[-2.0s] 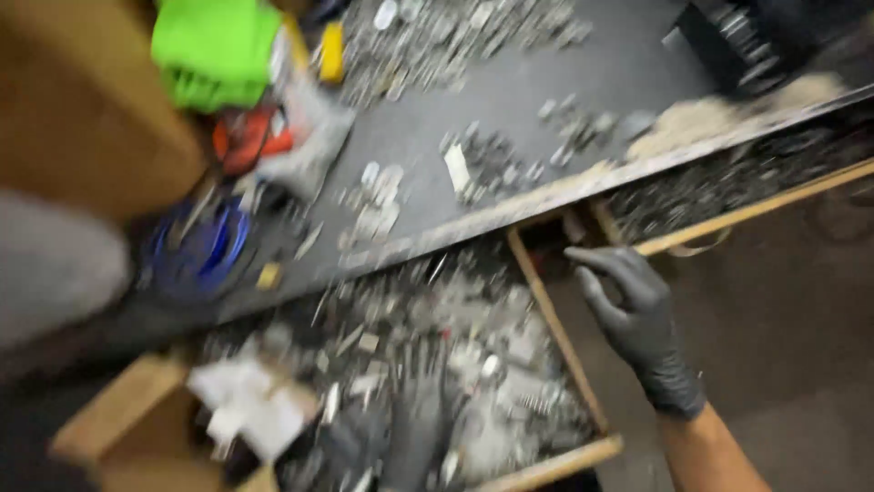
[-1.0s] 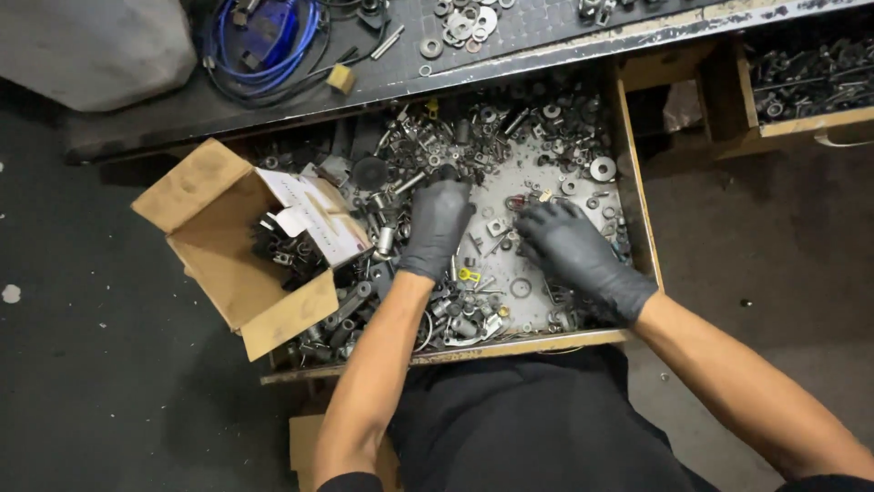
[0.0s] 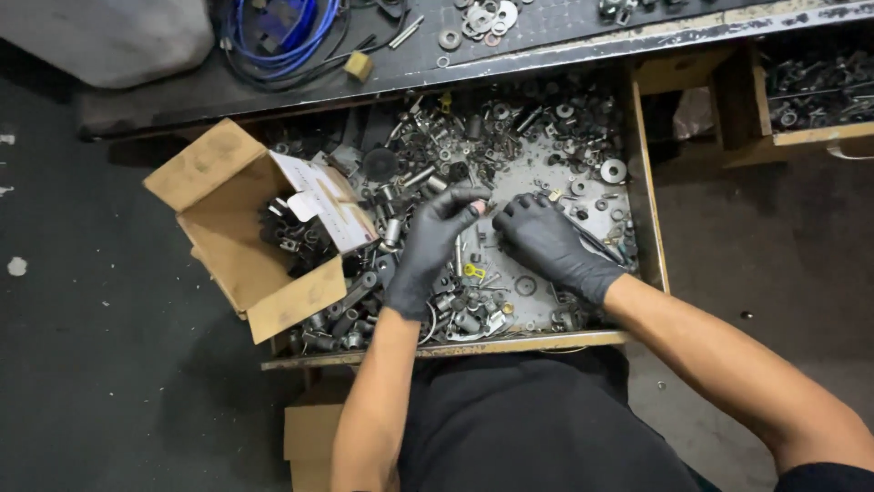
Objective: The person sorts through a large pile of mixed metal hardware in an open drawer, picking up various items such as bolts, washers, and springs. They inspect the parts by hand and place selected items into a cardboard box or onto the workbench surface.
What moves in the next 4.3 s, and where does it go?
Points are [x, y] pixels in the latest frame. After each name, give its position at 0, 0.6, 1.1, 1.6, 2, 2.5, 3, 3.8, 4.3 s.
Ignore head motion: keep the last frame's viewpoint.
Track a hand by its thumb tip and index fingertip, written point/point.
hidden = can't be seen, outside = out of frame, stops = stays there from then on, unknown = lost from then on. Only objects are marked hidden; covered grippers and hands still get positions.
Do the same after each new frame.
long dark metal rod: [598, 246] [598, 246] [598, 246] [598, 246] [575, 230] [549, 261] [519, 298] stops
small dark screw: [488, 204] [529, 251] [863, 104] hidden hidden hidden hidden hidden hidden
left hand: [483, 209]/[488, 193] [528, 255]/[526, 240] [556, 213]/[569, 192] [542, 294]/[554, 237] [505, 301]/[523, 275] [459, 260]/[456, 237] [481, 283]/[482, 231] [486, 274]/[487, 255] [498, 265]/[499, 254]
right hand: [505, 243]/[505, 227] [524, 278]/[530, 232] [863, 114]/[871, 91] [663, 187]/[668, 175] [588, 243]/[590, 232] [548, 286]/[543, 268] [595, 271]/[586, 250] [558, 274]/[556, 257] [562, 272]/[559, 255]

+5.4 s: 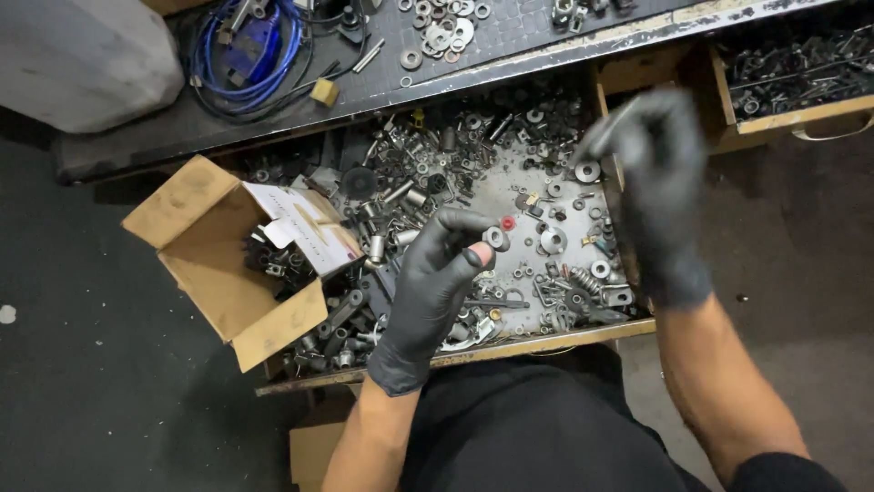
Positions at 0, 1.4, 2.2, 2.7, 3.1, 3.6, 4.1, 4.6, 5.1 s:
silver flange bolt: [496, 239] [542, 250] [540, 255] [536, 234] [563, 234] [595, 207] outside outside outside
small silver hex nut: hidden hidden [525, 247] [522, 232] [491, 213] [483, 238] [528, 201] [563, 179] [596, 119]
left hand: [488, 249]/[489, 229] [542, 269]/[543, 230] [525, 227]/[547, 210] [528, 242]/[543, 215] [487, 216]/[523, 225] [484, 243]/[491, 223] [530, 206]/[535, 194] [568, 183]/[567, 176] [602, 123]/[599, 120]
right hand: [618, 123]/[616, 125] [548, 247]/[541, 243] [535, 258]/[535, 247] [538, 238]/[544, 229] [557, 250]/[571, 215] [595, 207]/[600, 183] [717, 7]/[732, 8] outside unknown

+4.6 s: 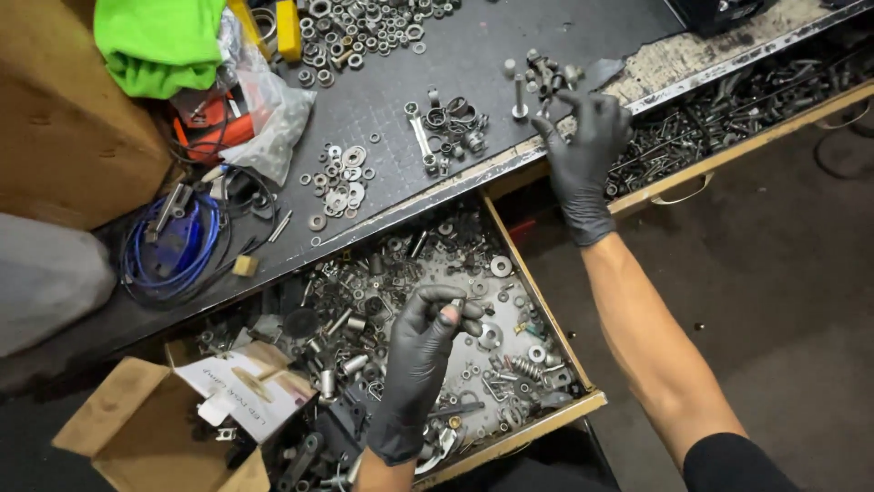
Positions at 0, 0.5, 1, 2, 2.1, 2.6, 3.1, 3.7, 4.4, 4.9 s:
small silver hex nut: [456, 303] [472, 248] [484, 246] [553, 285] [555, 283] [538, 287] outside hidden hidden hidden
left hand: [459, 309]/[461, 299] [475, 252]/[476, 246] [486, 248]/[485, 243] [559, 293]/[555, 281] [561, 292]/[557, 277] [532, 289]/[534, 285] [471, 329]/[481, 318] [491, 286]/[496, 261] [472, 315]/[476, 315] [398, 416]/[390, 399]

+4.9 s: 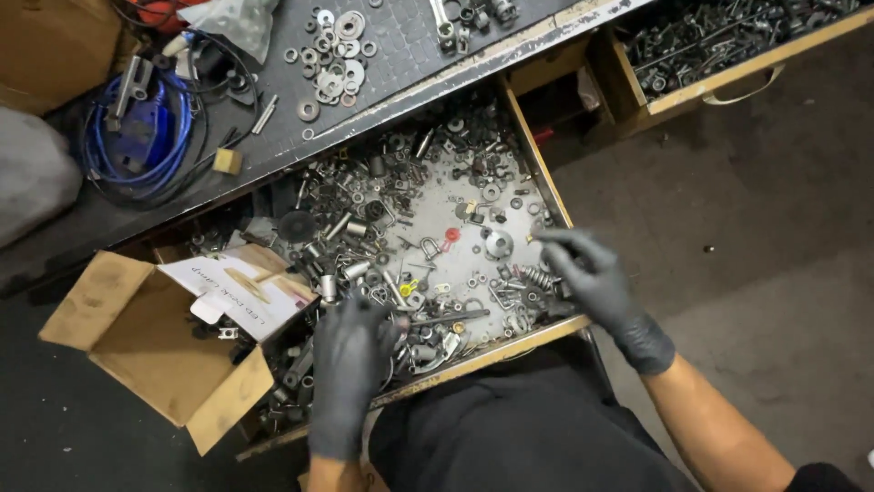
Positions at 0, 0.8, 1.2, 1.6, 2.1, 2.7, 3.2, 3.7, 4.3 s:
left hand: [404, 328]/[395, 311] [419, 302]/[406, 293] [453, 235]/[453, 205] [459, 219]/[457, 213] [442, 245]/[447, 214] [457, 238]/[456, 225] [464, 225]/[470, 209] [438, 302]/[425, 289] [460, 298]/[463, 262]
right hand: [550, 250]/[538, 235] [604, 214]/[592, 198] [591, 220]/[579, 203] [583, 220]/[572, 204] [581, 217]/[569, 202] [581, 217]/[569, 202] [579, 219]/[567, 202] [580, 217]/[567, 203] [562, 228]/[552, 212]

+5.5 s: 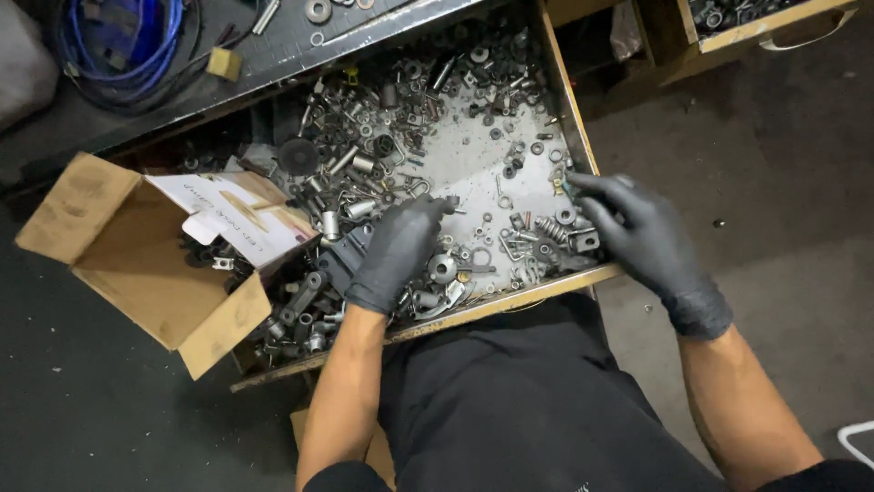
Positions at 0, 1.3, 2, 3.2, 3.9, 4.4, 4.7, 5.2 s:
small thin screw: hidden hidden hidden hidden hidden hidden [485, 241] [640, 141]
left hand: [437, 238]/[449, 224] [466, 275]/[459, 248] [483, 262]/[489, 245] [440, 270]/[443, 258] [448, 269]/[450, 261] [455, 276]/[454, 266] [501, 264]/[494, 221] [485, 244]/[490, 224]
right hand: [581, 206]/[565, 180] [590, 193]/[576, 175] [593, 191]/[582, 169] [592, 188]/[580, 169] [579, 198]/[571, 177] [534, 226]/[522, 208] [491, 250]/[487, 243] [646, 140]/[648, 123]

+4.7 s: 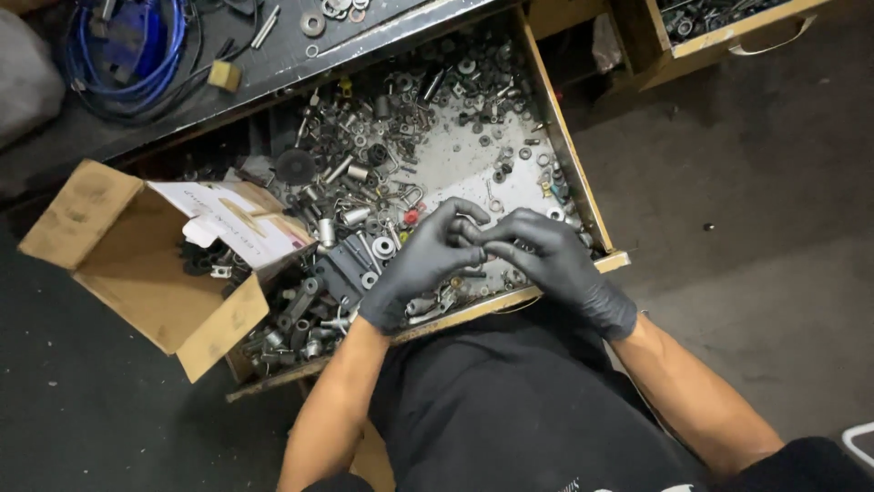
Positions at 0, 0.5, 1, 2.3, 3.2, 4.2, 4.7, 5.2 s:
small thin screw: [477, 241] [619, 139] hidden hidden hidden hidden hidden hidden
short bolt with flange nut: hidden hidden hidden [493, 272] [495, 223] [444, 215] [470, 237] [495, 229]
left hand: [494, 262]/[485, 222] [478, 248]/[483, 228] [475, 272]/[475, 224] [482, 272]/[468, 274] [498, 241]/[487, 194] [442, 217]/[459, 238] [463, 234]/[479, 253] [482, 255]/[490, 213]
right hand: [482, 248]/[478, 241] [624, 138]/[625, 121] unknown

